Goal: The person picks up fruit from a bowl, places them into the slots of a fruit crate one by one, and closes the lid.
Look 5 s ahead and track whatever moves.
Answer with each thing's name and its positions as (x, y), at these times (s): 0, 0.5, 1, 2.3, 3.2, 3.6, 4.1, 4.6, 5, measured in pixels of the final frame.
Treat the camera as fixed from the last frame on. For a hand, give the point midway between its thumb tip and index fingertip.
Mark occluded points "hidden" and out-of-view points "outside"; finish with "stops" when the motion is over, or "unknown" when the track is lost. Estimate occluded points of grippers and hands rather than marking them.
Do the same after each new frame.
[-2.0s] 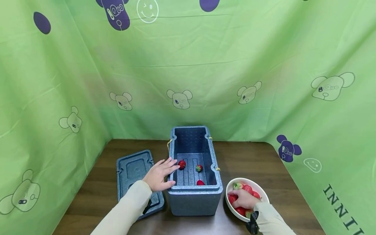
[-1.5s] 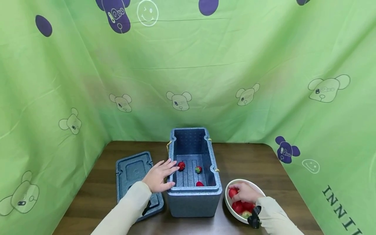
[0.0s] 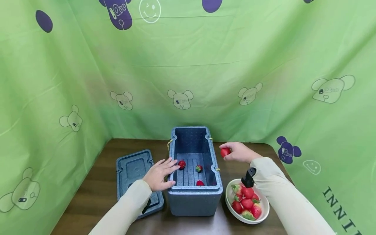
small red strawberry: (225, 152) (213, 148) (196, 149) (188, 160) (191, 184) (191, 184) hidden hidden hidden
right hand: (232, 154) (220, 149) (203, 150) (196, 162) (196, 160) (219, 152) (255, 171) (255, 190) (253, 194)

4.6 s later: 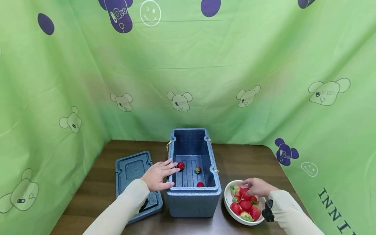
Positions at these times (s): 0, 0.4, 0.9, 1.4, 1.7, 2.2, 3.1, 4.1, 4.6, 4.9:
large red strawberry: (246, 194) (242, 195) (239, 194) (240, 191) (239, 184) (235, 172) (209, 148) (185, 155) (184, 164) (185, 166)
right hand: (254, 191) (251, 196) (245, 196) (247, 193) (246, 187) (242, 172) (217, 149) (192, 156) (193, 164) (194, 168)

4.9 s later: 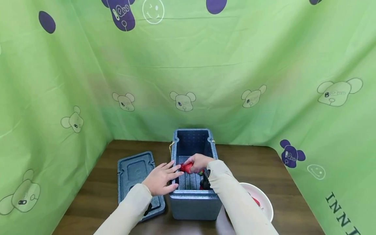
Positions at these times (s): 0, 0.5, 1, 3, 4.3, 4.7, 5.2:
large red strawberry: (188, 168) (188, 170) (188, 169) (184, 177) stops
red and yellow leafy strawberry: (241, 196) (241, 196) (241, 196) (241, 196) (241, 197) (239, 194) (240, 185)
right hand: (198, 170) (197, 171) (198, 170) (254, 196) (248, 199) (247, 196) (249, 186)

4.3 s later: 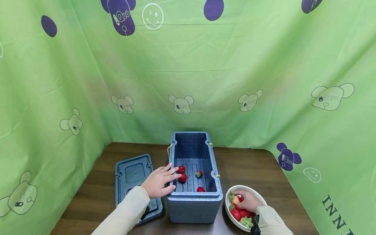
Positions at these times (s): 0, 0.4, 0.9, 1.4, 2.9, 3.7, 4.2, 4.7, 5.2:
red and yellow leafy strawberry: (237, 199) (236, 195) (236, 185) (233, 165) (189, 158) (188, 172) (186, 176) (186, 176) (188, 183)
right hand: (245, 202) (244, 198) (245, 188) (243, 168) (200, 159) (198, 173) (197, 177) (196, 177) (194, 170)

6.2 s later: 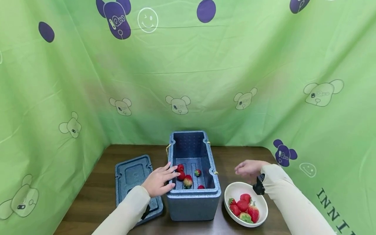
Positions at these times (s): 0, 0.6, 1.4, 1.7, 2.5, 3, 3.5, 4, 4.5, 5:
round red strawberry: (243, 206) (243, 206) (238, 208) (239, 207) (238, 183) (227, 160) (206, 155) (191, 157) (187, 164) (185, 170)
right hand: (246, 173) (247, 200) (239, 210) (239, 210) (243, 183) (232, 163) (212, 156) (198, 159) (194, 167) (192, 173)

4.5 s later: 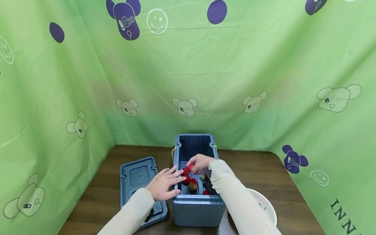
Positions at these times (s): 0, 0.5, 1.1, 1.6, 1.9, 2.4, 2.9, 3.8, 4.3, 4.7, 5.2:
round red strawberry: (193, 168) (191, 174) (191, 177) (191, 176) (186, 193) stops
right hand: (199, 171) (197, 177) (197, 179) (198, 177) (200, 176) (214, 160) (255, 181) (260, 215) unknown

